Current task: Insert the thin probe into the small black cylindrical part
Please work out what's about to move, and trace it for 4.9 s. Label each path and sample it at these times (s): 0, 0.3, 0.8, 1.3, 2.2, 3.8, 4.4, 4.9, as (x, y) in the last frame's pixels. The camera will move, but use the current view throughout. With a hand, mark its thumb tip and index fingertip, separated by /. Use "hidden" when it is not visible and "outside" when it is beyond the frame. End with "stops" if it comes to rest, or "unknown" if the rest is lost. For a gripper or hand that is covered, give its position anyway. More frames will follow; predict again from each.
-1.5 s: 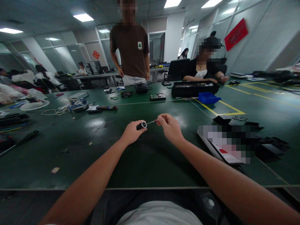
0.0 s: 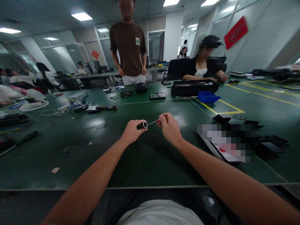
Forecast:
small black cylindrical part with silver rim: (142, 126) (143, 126) (143, 128) (144, 128) (141, 127) (62, 133) (30, 149) (32, 147)
left hand: (146, 130)/(147, 122) (147, 130)/(147, 123) (148, 132)/(148, 125) (147, 132)/(148, 125) (145, 128)/(145, 127) (65, 130)/(64, 127) (35, 145)/(32, 142) (35, 145)/(33, 141)

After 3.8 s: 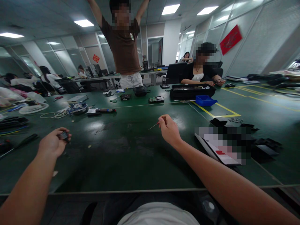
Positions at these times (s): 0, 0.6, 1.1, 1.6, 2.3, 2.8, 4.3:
small black cylindrical part with silver rim: (63, 136) (30, 151) (32, 150) (39, 146) (131, 128) (140, 130) (141, 129)
thin metal probe with red handle: (155, 125) (154, 126) (154, 126) (154, 126) (153, 131) (152, 126) (152, 125)
left hand: (66, 133)/(64, 130) (35, 148)/(33, 145) (35, 148)/(33, 144) (43, 145)/(44, 143) (131, 127)/(134, 129) (143, 133)/(145, 127) (145, 133)/(145, 126)

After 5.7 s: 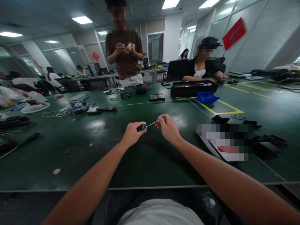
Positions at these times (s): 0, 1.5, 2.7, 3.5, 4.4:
small black cylindrical part with silver rim: (142, 128) (142, 129) (137, 124) (139, 128) (97, 124)
left hand: (146, 131)/(146, 123) (146, 132)/(147, 125) (143, 126)/(142, 122) (145, 129)/(145, 130) (97, 120)/(98, 117)

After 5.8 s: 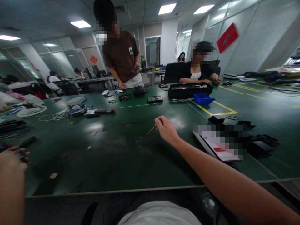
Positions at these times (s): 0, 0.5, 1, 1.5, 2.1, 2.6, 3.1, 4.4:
small black cylindrical part with silver rim: hidden hidden (72, 128) (140, 125) (143, 129) stops
thin metal probe with red handle: (152, 129) (152, 129) (150, 125) (155, 129) (153, 124) stops

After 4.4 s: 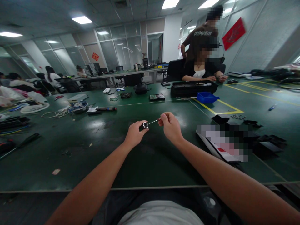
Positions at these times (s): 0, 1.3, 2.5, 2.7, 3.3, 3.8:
right hand: (162, 114)/(161, 117) (165, 114)/(163, 118) (161, 116)/(157, 117) (161, 116)/(160, 116) (165, 113)/(163, 117) (170, 110)/(167, 113)

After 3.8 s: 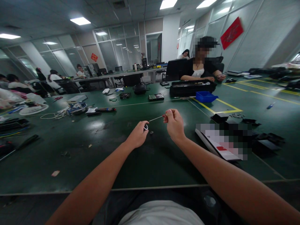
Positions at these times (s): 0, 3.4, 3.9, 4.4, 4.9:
small black cylindrical part with silver rim: (146, 128) (26, 149) (57, 140) (87, 130) (117, 121)
left hand: (148, 130)/(149, 123) (28, 149)/(27, 145) unknown

